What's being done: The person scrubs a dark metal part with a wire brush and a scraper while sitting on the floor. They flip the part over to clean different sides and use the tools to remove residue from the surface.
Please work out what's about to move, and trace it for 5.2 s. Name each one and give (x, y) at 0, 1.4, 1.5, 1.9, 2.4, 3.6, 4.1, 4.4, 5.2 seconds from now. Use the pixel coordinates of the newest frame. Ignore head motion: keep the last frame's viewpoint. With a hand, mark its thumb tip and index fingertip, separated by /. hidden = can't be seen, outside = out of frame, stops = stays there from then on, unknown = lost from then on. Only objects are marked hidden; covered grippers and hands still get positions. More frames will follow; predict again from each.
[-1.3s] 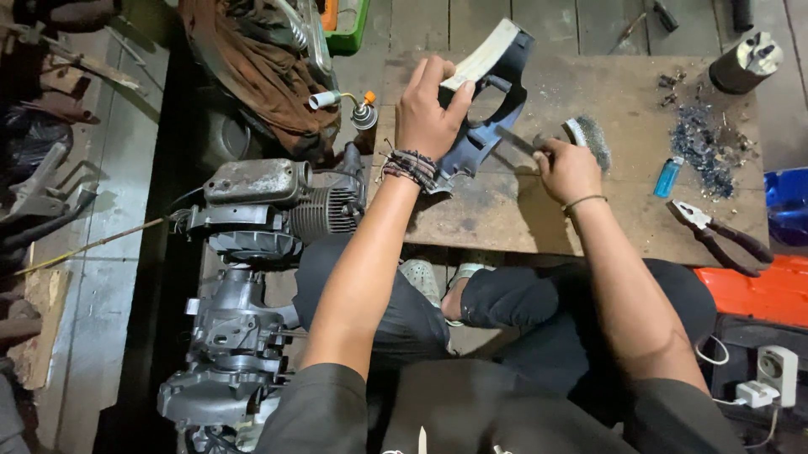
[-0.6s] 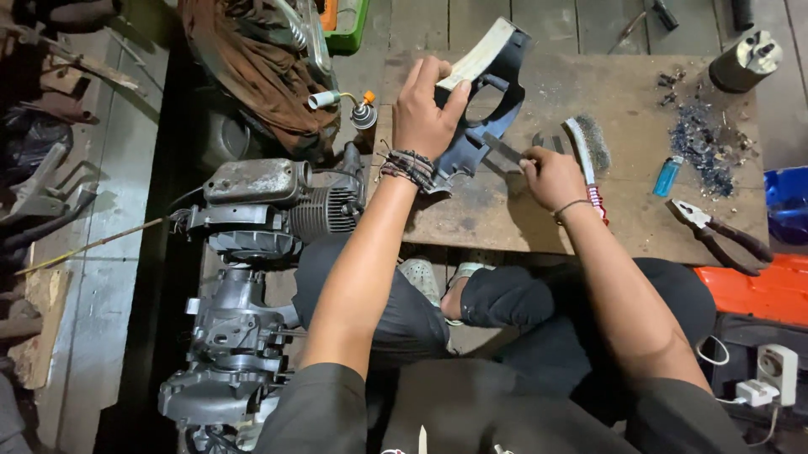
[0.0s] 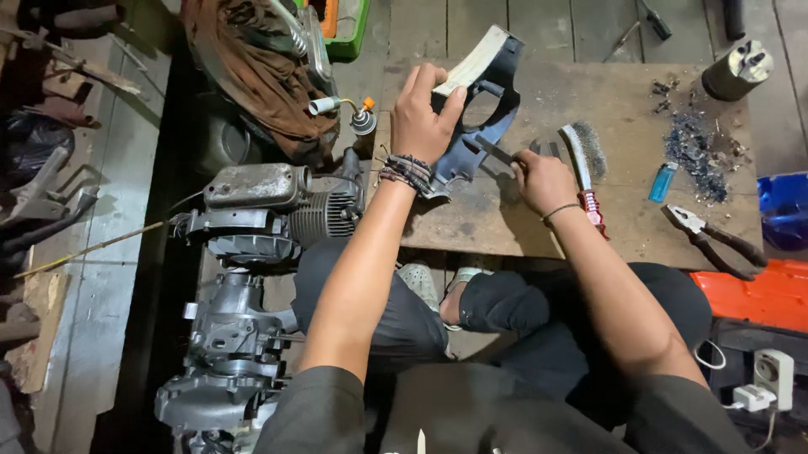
flat metal scraper file: (501, 156) (515, 156) (506, 169) (504, 164) (507, 160) (514, 156) (514, 155) (516, 149) (502, 156)
right hand: (517, 162)/(521, 162) (528, 168)/(535, 172) (521, 176)/(524, 176) (520, 172)/(525, 175) (524, 168)/(527, 170) (528, 166)/(533, 171) (527, 164)/(537, 172) (527, 165)/(529, 166) (520, 163)/(521, 162)

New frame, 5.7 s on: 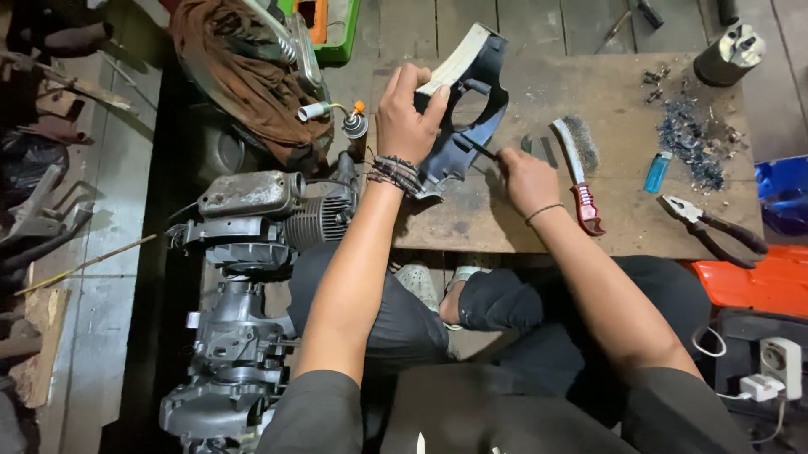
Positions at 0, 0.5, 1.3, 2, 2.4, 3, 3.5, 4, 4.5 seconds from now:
dark blue housing cover with white edge: (471, 119) (472, 115) (468, 116) (467, 116) (465, 114) (463, 112) stops
flat metal scraper file: (489, 154) (497, 144) (489, 151) (493, 149) (493, 155) (483, 152) (481, 158) (477, 176) (482, 172)
right hand: (497, 162)/(506, 160) (506, 160)/(512, 159) (502, 163)/(512, 163) (510, 157)/(512, 158) (508, 163)/(511, 164) (500, 170)/(502, 163) (489, 175)/(498, 165) (499, 184)/(498, 179) (497, 184)/(503, 181)

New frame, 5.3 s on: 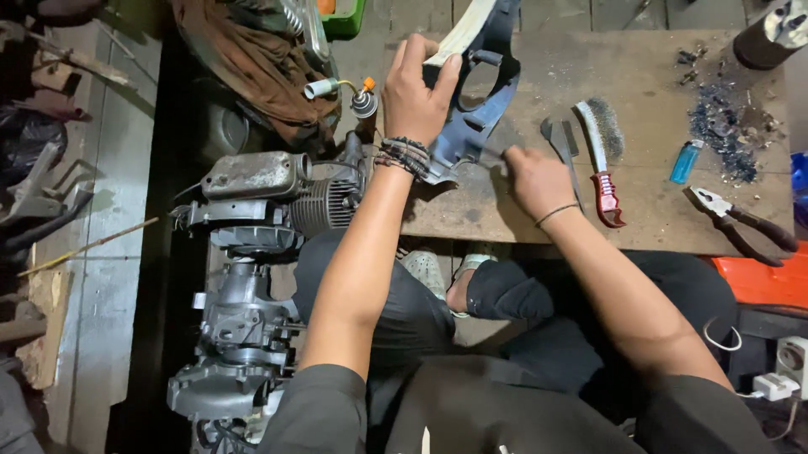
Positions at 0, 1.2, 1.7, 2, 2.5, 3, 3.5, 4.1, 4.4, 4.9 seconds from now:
right hand: (503, 167)/(512, 162) (508, 161)/(506, 155) (511, 155)/(506, 148) (511, 155)/(509, 147) (519, 156)/(517, 150) (520, 160)/(516, 152) (518, 158)/(513, 152) (518, 153)/(511, 145) (510, 152)/(510, 146) (513, 160)/(511, 152)

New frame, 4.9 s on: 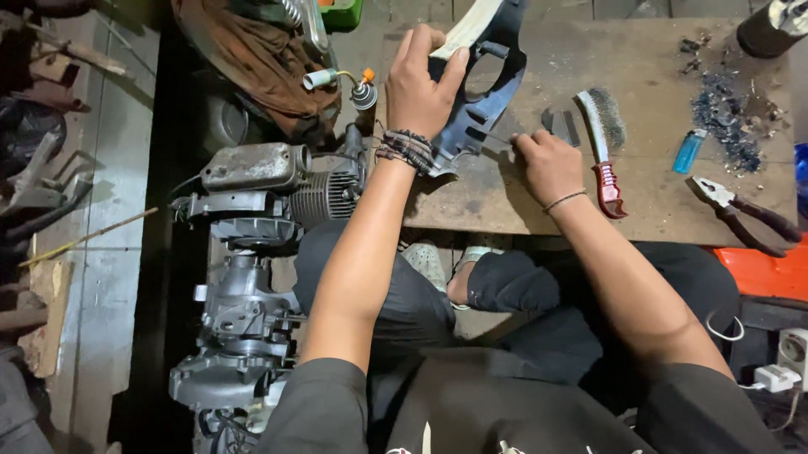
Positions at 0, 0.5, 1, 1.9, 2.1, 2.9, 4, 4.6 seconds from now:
dark blue housing cover with white edge: (487, 84) (482, 84) (477, 82) (482, 82) (485, 82) (486, 83) (468, 100) (471, 99)
flat metal scraper file: (500, 139) (498, 152) (504, 145) (500, 136) (494, 144) (497, 147) (495, 132) (484, 155)
left hand: (460, 49)/(443, 49) (458, 50)/(439, 52) (459, 45)/(434, 51) (464, 48)/(440, 53) (466, 49)/(444, 51) (475, 55)/(450, 49) (450, 68)/(427, 61) (456, 72)/(432, 64)
right hand: (515, 151)/(513, 142) (512, 166)/(519, 156) (515, 161)/(526, 158) (511, 155)/(517, 146) (510, 155)/(516, 150) (511, 155)/(512, 151) (506, 149)/(510, 145) (504, 159)/(507, 155)

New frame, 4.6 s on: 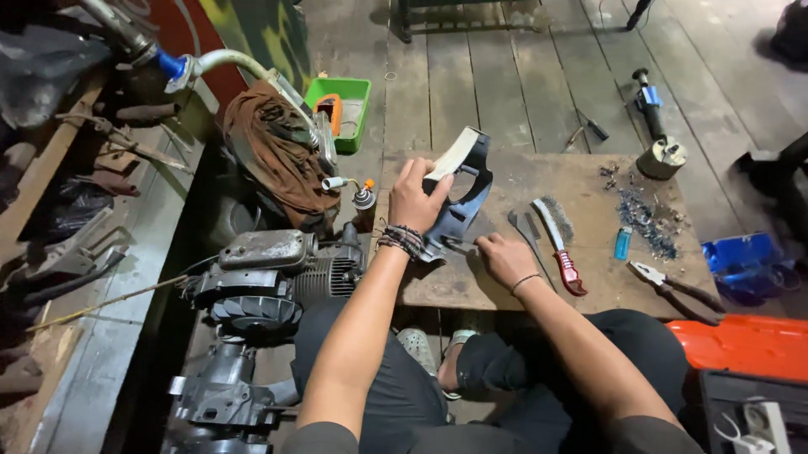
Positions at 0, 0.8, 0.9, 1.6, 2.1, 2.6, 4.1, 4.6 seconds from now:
flat metal scraper file: (467, 245) (479, 239) (485, 229) (481, 227) (476, 235) (482, 228) (484, 220) (500, 240)
left hand: (450, 177)/(432, 172) (455, 173)/(436, 168) (455, 174)/(436, 168) (447, 174)/(435, 170) (435, 169)/(423, 170) stops
right hand: (483, 248)/(485, 244) (486, 249)/(490, 248) (492, 243)/(495, 242) (495, 240)/(494, 237) (492, 249)/(497, 247) (495, 245)/(499, 244) (505, 233)/(509, 229) (508, 250)/(515, 247)

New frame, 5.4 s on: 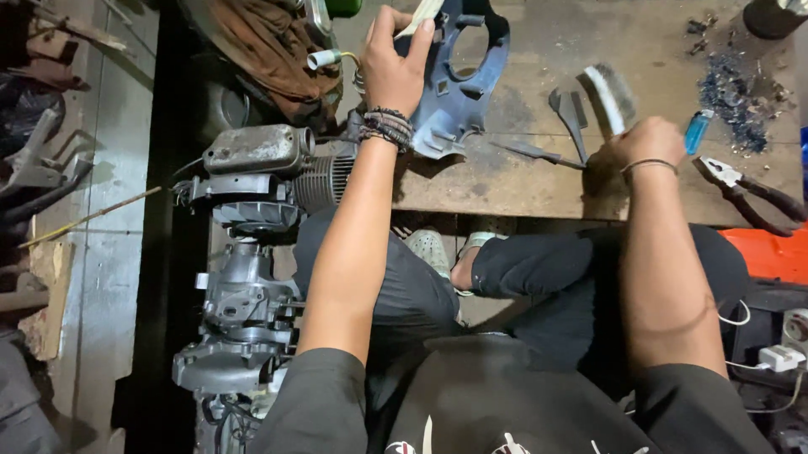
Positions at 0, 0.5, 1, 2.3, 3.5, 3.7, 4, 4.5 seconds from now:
dark blue housing cover with white edge: (458, 69) (468, 66) (476, 64) (474, 69) (475, 61) (466, 67) (478, 58) (471, 56)
wire brush with red handle: (619, 126) (533, 151) (523, 132) (564, 167) (520, 144) (562, 155) (526, 139) (528, 131)
left hand: (424, 25)/(411, 32) (441, 24)/(423, 33) (448, 21)/(432, 30) (462, 27)/outside (450, 21)/(434, 14) (442, 16)/(430, 1) (451, 12)/outside (448, 12)/outside
right hand: (614, 135)/(640, 144) (546, 158)/(553, 161) (537, 141)/(539, 144) (572, 179)/(581, 183) (535, 159)/(545, 158) (574, 161)/(580, 163) (540, 150)/(547, 153) (542, 144)/(547, 146)

